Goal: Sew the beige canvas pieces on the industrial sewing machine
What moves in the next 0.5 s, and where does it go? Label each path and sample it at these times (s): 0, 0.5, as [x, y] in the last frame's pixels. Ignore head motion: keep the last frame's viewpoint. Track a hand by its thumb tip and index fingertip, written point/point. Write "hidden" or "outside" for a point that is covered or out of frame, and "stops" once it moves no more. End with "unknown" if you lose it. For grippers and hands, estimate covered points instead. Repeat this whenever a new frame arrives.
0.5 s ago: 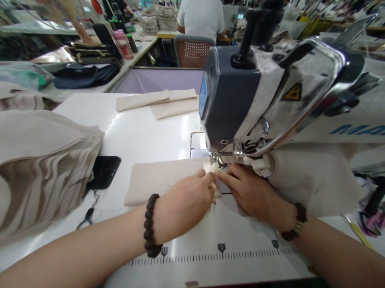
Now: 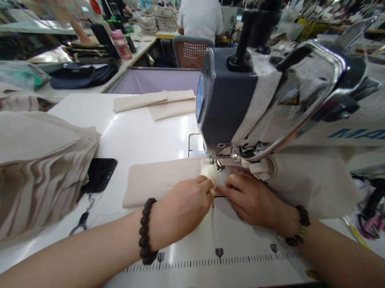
folded beige canvas piece: [171, 179] [174, 163]
left hand: [209, 197]/[210, 201] [205, 178]/[212, 181]
right hand: [228, 193]/[219, 194] [229, 188]/[215, 177]

